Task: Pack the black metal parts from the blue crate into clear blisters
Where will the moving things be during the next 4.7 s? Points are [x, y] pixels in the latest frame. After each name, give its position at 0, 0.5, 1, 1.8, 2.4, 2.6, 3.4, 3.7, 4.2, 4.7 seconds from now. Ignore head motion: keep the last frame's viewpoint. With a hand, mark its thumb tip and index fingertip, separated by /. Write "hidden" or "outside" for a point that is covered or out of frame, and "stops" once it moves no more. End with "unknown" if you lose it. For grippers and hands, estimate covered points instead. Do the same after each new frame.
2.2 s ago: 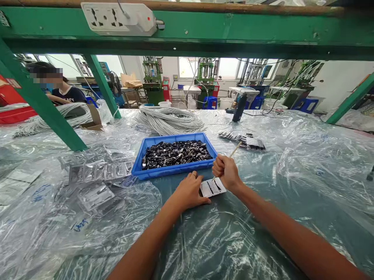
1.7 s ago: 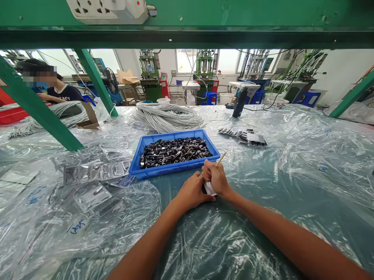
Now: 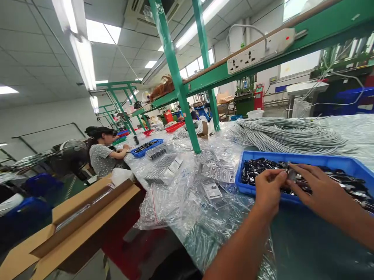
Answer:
clear blister pack with white label: [294, 175] [288, 175] [283, 169] [275, 172] [275, 169] [273, 169] hidden hidden hidden hidden
left hand: [291, 171]/[287, 173] [279, 171]/[279, 172] [279, 165]/[277, 167] [275, 170]/[268, 165] [294, 176]/[281, 167] [291, 175]/[279, 167] [243, 157]/[240, 148] [284, 167]/[284, 157] [311, 182]/[319, 174] [335, 205]/[348, 203]
right hand: [290, 180]/[285, 165] [304, 173]/[297, 171] [289, 179]/[280, 166] [300, 173]/[289, 166] [287, 180]/[282, 162] [281, 181]/[280, 162] outside unknown

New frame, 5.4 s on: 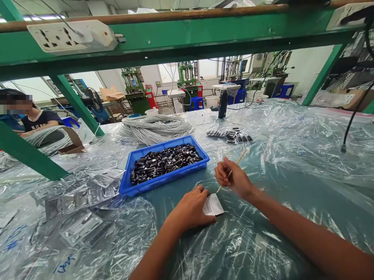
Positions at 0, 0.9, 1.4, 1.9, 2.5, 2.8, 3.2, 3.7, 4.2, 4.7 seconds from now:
thin wooden stick: [233, 170] [222, 173] [228, 166] [232, 170] [220, 172] [237, 168] [231, 171] [227, 167] [224, 185] [224, 185]
clear blister pack with white label: [213, 205] [215, 201] [217, 200] [218, 201] [215, 201] [217, 197] [218, 200] [219, 199] [194, 175] [141, 167]
left hand: [216, 222]/[211, 199] [226, 216]/[215, 198] [228, 218]/[215, 192] [225, 215]/[215, 197] [225, 213]/[215, 196] [220, 212]/[213, 192] [226, 213]/[218, 199] [224, 212]/[215, 196] [193, 175]/[191, 164] [152, 166]/[151, 161]
right hand: [223, 157]/[226, 177] [212, 168]/[222, 183] [219, 166]/[232, 178] [216, 166]/[225, 182] [211, 176]/[225, 187] [221, 163]/[230, 180] [214, 168]/[223, 184] [216, 169]/[228, 179] [217, 166]/[214, 165] [153, 169]/[153, 163]

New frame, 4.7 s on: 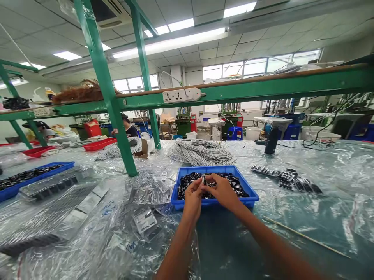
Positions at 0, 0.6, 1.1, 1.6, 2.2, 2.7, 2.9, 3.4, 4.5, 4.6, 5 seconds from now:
clear blister pack with white label: [204, 182] [199, 179] [198, 182] [196, 185] [192, 185] [195, 183] [194, 184] [195, 183] hidden hidden hidden
clear blister pack with white label: hidden hidden hidden hidden hidden hidden hidden hidden [303, 184] [294, 183] [292, 193]
left hand: [205, 184]/[202, 179] [194, 180]/[192, 178] [201, 182]/[198, 179] [200, 184]/[197, 183] [191, 184]/[186, 184] [197, 179]/[195, 178] [201, 182]/[196, 179] [200, 186]/[196, 181] [215, 187]/[215, 176] [216, 188]/[216, 178] [222, 193]/[225, 186]
right hand: [204, 187]/[203, 181] [208, 185]/[206, 175] [200, 193]/[197, 181] [205, 188]/[200, 184] [208, 192]/[205, 194] [203, 189]/[197, 177] [202, 191]/[196, 179] [205, 188]/[202, 185] [300, 204]/[297, 204] [290, 190]/[287, 187] [295, 198]/[294, 198]

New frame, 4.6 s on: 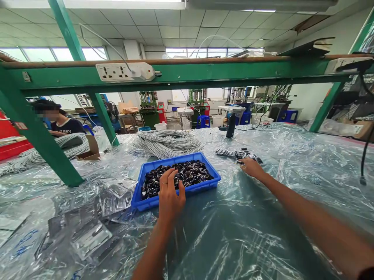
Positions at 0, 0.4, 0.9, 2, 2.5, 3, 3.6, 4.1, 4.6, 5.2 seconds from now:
thin wooden stick: hidden hidden [229, 173] [233, 181] [238, 178] [235, 181] [226, 194] [242, 184] [235, 190] [239, 173]
clear blister pack with white label: [245, 161] [244, 170] [223, 211] [224, 214] [223, 214] [225, 217] [221, 219] [225, 217] [228, 217] [225, 208]
left hand: [180, 181]/[179, 171] [187, 185]/[189, 177] [229, 224]/[222, 200] [230, 226]/[221, 210] [230, 229]/[216, 206] [231, 229]/[222, 213] [230, 223]/[223, 216] [230, 234]/[220, 215] [231, 227]/[224, 219] [228, 222]/[217, 204]
right hand: [243, 167]/[241, 165] [246, 173]/[246, 173] [223, 178]/[228, 189] [217, 180]/[226, 196] [223, 182]/[236, 196] [219, 182]/[228, 198] [213, 197]/[225, 210] [223, 182]/[233, 199] [216, 187]/[225, 204] [226, 179]/[236, 190]

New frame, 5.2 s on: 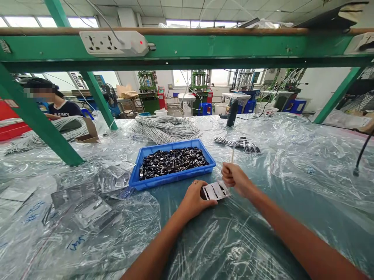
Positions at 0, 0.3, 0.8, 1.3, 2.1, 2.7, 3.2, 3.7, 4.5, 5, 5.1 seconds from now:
thin wooden stick: [232, 159] hidden hidden hidden [227, 208] [227, 208] [227, 208] [227, 208] [227, 208] hidden hidden
clear blister pack with white label: [216, 191] [204, 172] [171, 162] [165, 164] [163, 163] [161, 166] [161, 164] [156, 166] hidden hidden hidden
left hand: [217, 203]/[210, 187] [201, 176]/[197, 165] [167, 162]/[169, 161] [156, 161]/[157, 163] [165, 162]/[163, 159] [163, 167]/[161, 165] [157, 163]/[157, 161] [164, 165]/[160, 161] [115, 161]/[95, 154] [218, 196]/[225, 185] [219, 197]/[226, 187]
right hand: [220, 165]/[228, 176] [230, 176]/[233, 180] [168, 168]/[166, 157] [175, 164]/[172, 166] [167, 170]/[162, 158] [170, 168]/[166, 166] [169, 167]/[164, 156] [164, 170]/[160, 159] [199, 174]/[198, 174] [246, 163]/[244, 165] [240, 152]/[236, 149]

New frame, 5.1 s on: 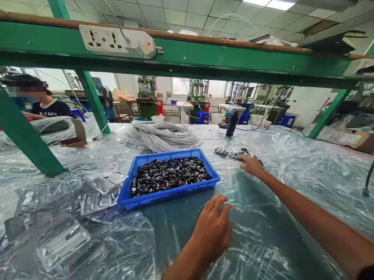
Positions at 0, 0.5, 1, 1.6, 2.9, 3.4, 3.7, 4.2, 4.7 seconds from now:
thin wooden stick: hidden hidden [270, 183] [254, 190] [250, 196] [278, 198] [259, 198] [257, 190] hidden
clear blister pack with white label: [238, 157] [241, 164] [231, 222] [229, 221] [230, 227] [231, 223] [230, 226] [234, 221] [209, 190]
left hand: [228, 221]/[236, 208] [227, 218]/[232, 206] [232, 235]/[225, 209] [232, 233]/[225, 214] [234, 239]/[225, 223] [233, 242]/[221, 214] [234, 241]/[223, 221] [232, 238]/[222, 217] [209, 197]/[197, 177]
right hand: [243, 165]/[239, 161] [247, 166]/[244, 166] [234, 173]/[235, 191] [226, 188]/[234, 205] [222, 192]/[230, 211] [236, 186]/[243, 205] [225, 189]/[231, 207] [230, 190]/[240, 202] [218, 192]/[212, 180]

